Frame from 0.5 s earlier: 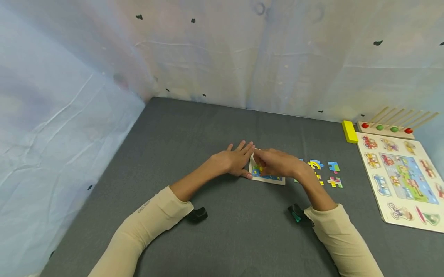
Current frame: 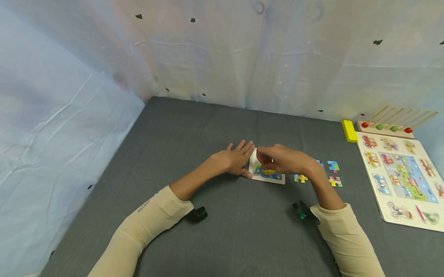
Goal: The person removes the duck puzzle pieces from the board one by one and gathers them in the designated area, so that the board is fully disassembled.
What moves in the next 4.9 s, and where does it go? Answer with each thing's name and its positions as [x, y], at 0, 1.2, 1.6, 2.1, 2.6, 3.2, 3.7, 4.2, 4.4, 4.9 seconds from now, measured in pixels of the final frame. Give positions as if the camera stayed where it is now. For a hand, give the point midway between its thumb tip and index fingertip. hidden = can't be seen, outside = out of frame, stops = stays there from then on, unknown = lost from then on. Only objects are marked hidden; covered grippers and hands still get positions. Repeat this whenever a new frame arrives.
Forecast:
blue and green corner puzzle piece: [259, 169] [300, 193] stops
yellow puzzle piece with blue edge: [268, 173] [268, 173] [268, 173] [268, 173] [268, 173] [267, 173] [267, 172] [273, 167] [292, 169] [322, 192]
right hand: [260, 169] [302, 189] [299, 181] [283, 159] [263, 175] [262, 176] [263, 175] [271, 167] [290, 169] [319, 188]

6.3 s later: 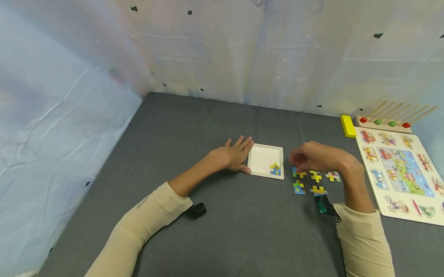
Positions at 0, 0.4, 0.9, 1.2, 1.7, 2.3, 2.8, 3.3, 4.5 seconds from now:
right hand: [290, 170] [273, 167] [274, 171] [275, 169] [272, 170] [276, 168] [271, 172] stops

